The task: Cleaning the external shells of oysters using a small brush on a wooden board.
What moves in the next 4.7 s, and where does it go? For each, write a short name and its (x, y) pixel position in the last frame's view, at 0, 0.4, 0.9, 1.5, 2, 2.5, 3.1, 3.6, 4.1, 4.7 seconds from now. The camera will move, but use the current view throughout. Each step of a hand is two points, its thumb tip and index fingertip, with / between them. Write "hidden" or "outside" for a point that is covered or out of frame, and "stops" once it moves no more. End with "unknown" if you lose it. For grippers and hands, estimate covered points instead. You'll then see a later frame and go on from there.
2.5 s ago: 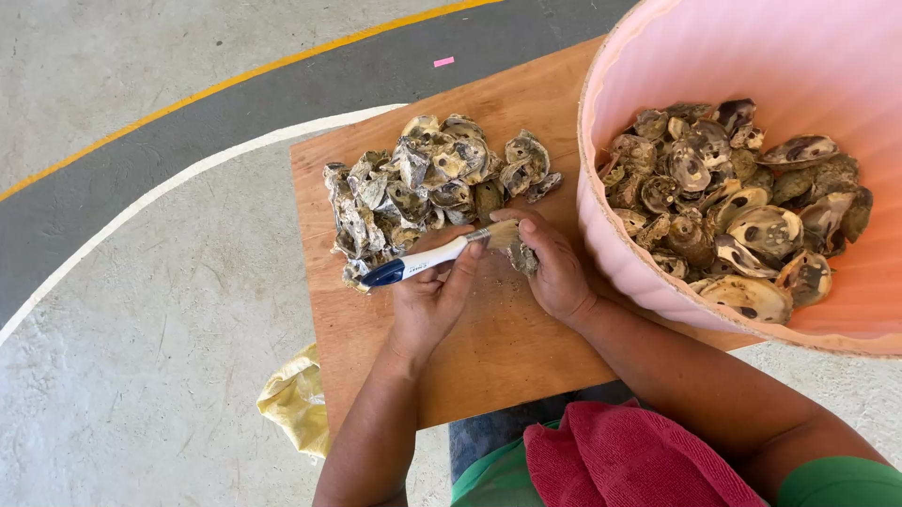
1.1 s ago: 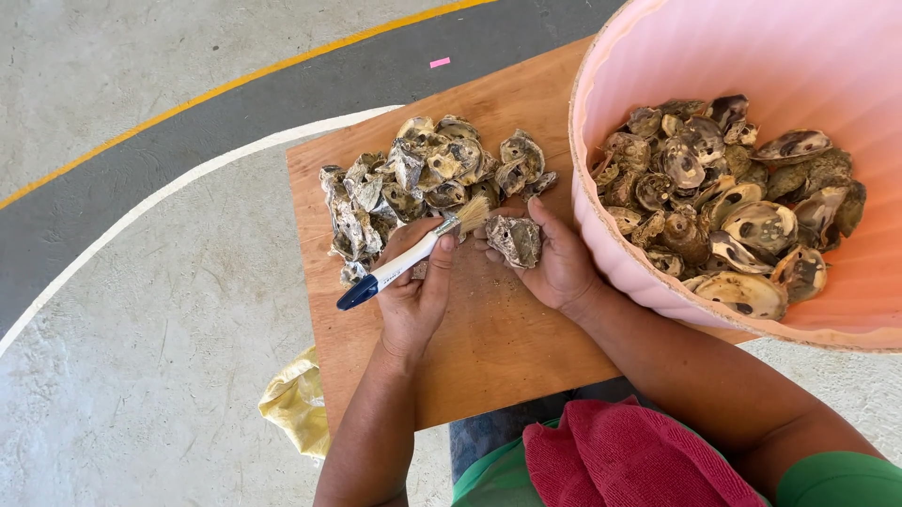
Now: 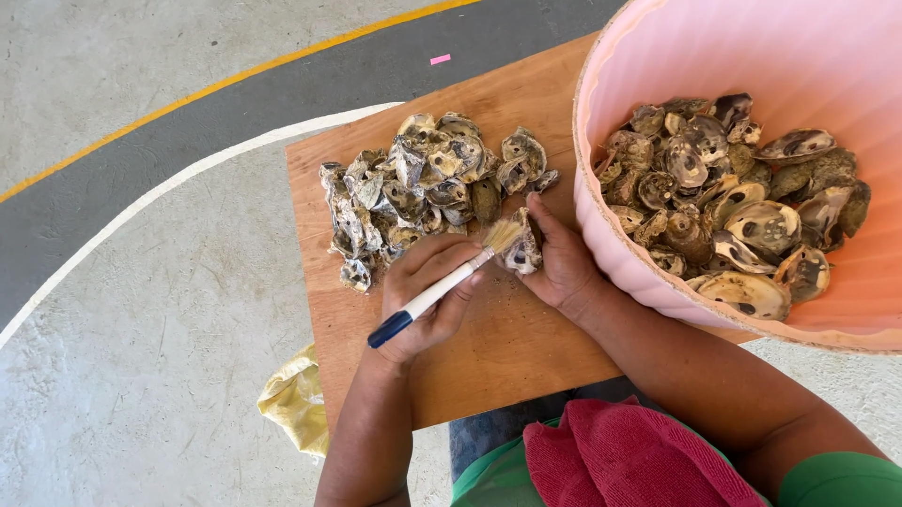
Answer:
small brush with white and blue handle: (444, 286) (448, 277) (446, 281) (435, 273) (454, 271) (476, 286) (454, 282) (455, 283) (462, 285) (458, 266)
left hand: (486, 270)/(480, 249) (482, 281)/(481, 263) (482, 284)/(482, 269) (473, 262)/(469, 243) (486, 266)/(482, 256) (505, 290)/(505, 282) (488, 289)/(488, 273) (490, 290)/(490, 270) (496, 296)/(496, 280) (486, 267)/(487, 263)
right hand: (534, 194)/(511, 213) (538, 194)/(517, 214) (521, 207)/(515, 232) (532, 195)/(501, 204) (527, 204)/(504, 203) (527, 204)/(505, 206) (520, 208)/(509, 210) (520, 208)/(510, 211) (525, 205)/(505, 216) (528, 202)/(498, 220)

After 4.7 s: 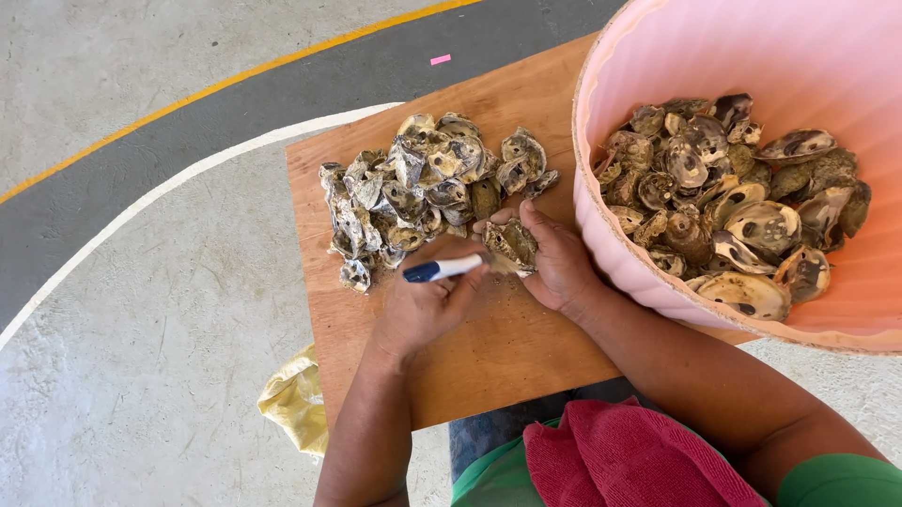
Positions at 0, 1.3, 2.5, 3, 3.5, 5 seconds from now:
small brush with white and blue handle: (459, 266) (471, 280) (445, 280) (465, 289) (460, 288) (449, 277)
left hand: (488, 268)/(489, 263) (502, 279)/(499, 262) (484, 270)/(480, 249) (503, 292)/(502, 274) (494, 278)/(492, 265) (482, 262)/(474, 238)
right hand: (530, 202)/(500, 220) (543, 200)/(504, 216) (529, 205)/(507, 208) (531, 202)/(506, 204) (528, 205)/(510, 214) (532, 203)/(500, 202)

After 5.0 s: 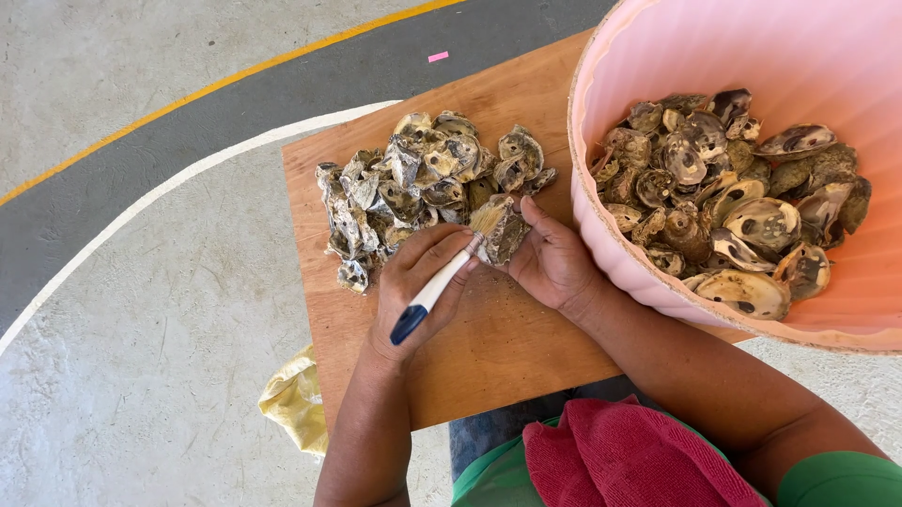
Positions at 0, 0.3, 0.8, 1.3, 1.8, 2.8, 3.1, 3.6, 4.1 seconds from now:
small brush with white and blue handle: (447, 275) (465, 284) (464, 285) (435, 257) (443, 264) (471, 286) (461, 286) (468, 285) (433, 265)
left hand: (479, 259)/(471, 235) (488, 275)/(487, 248) (488, 290)/(485, 274) (465, 246)/(460, 231) (473, 256)/(464, 234) (490, 283)/(491, 261) (488, 278)/(484, 254) (496, 285)/(491, 271) (473, 275)/(477, 251)
right hand: (530, 198)/(498, 197) (524, 206)/(491, 207) (523, 203)/(488, 207) (513, 219)/(486, 195) (531, 199)/(498, 197) (524, 210)/(499, 197) (527, 207)/(502, 196) (534, 201)/(507, 198) (532, 202)/(502, 204)

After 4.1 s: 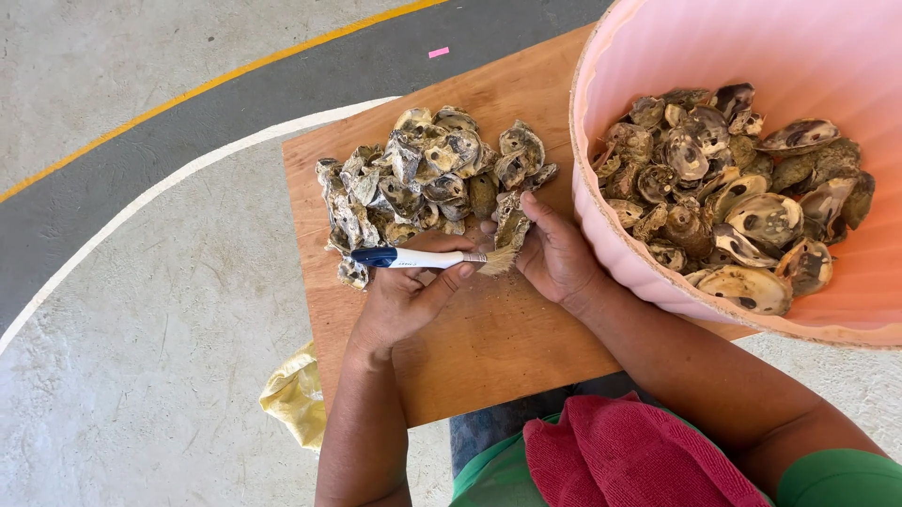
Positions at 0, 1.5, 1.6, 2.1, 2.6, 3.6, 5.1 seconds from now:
small brush with white and blue handle: (430, 259) (458, 281) (464, 281) (450, 269) (436, 263) (426, 264) (465, 283)
left hand: (471, 270)/(475, 245) (487, 279)/(487, 257) (485, 283)/(486, 266) (479, 269)/(477, 251) (472, 257)/(470, 239) (459, 249)/(453, 229) (489, 277)/(488, 251)

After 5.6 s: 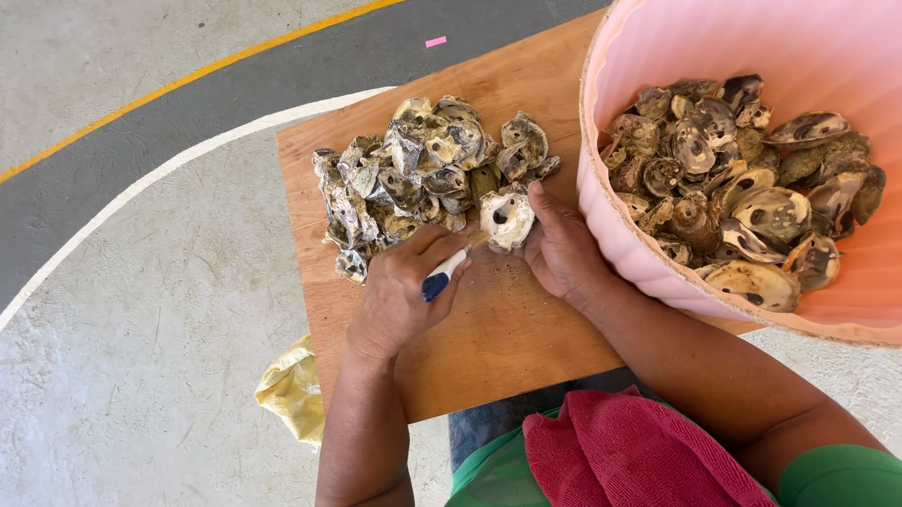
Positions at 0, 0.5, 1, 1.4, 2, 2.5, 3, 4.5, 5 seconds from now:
small brush with white and blue handle: (452, 263) (445, 258) (366, 243) (297, 206) (261, 205) (281, 197) (412, 227) (438, 249) (434, 309)
oyster shell with white interior: (506, 218) (509, 218) (480, 202) (382, 128) hidden hidden (336, 165) stops
brownish oval oyster shell: (808, 130) (808, 130) (808, 130) (808, 130) (808, 130) (808, 130) hidden (504, 316) (504, 256)
left hand: (470, 262)/(463, 245) (465, 250)/(460, 235) (384, 213)/(378, 200) (308, 184)/(299, 176) (268, 181)/(260, 176) (289, 179)/(282, 172) (428, 200)/(417, 185) (470, 231)/(463, 210) (463, 289)/(454, 268)
right hand: (539, 186)/(505, 188) (542, 184)/(507, 189) (511, 196)/(488, 184) (398, 144)/(381, 131) (348, 167)/(325, 150) (331, 182)/(308, 139) (733, 260)/(723, 167) (525, 321)/(510, 289) (527, 228)/(500, 228)

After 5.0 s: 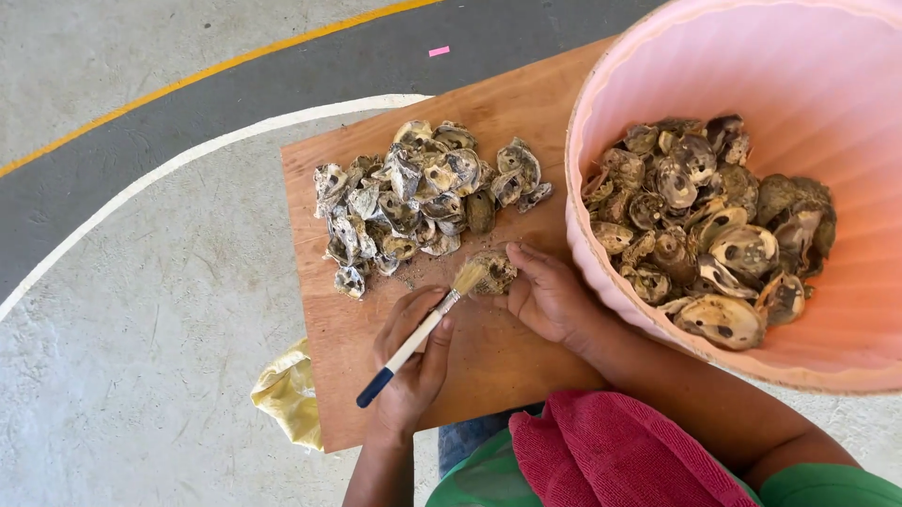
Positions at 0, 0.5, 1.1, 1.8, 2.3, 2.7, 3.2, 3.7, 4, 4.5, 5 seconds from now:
small brush with white and blue handle: (420, 334) (428, 332) (397, 312) (411, 311) (455, 335) (470, 343) (496, 338) (498, 342) (497, 339) (486, 342) (489, 333)
left hand: (448, 314)/(440, 293) (455, 308)/(447, 287) (435, 296)/(437, 280) (442, 289)/(446, 282) (476, 308)/(474, 289) (487, 317)/(485, 292) (513, 324)/(513, 298) (516, 327)/(514, 303) (514, 328)/(514, 303) (510, 317)/(507, 296) (512, 315)/(511, 289)
right hand: (513, 245)/(487, 243) (510, 257)/(483, 253) (514, 260)/(488, 257) (522, 253)/(496, 245) (523, 250)/(488, 246) (523, 246)/(489, 239) (528, 243)/(487, 239) (528, 242)/(486, 240) (532, 240)/(488, 240) stops

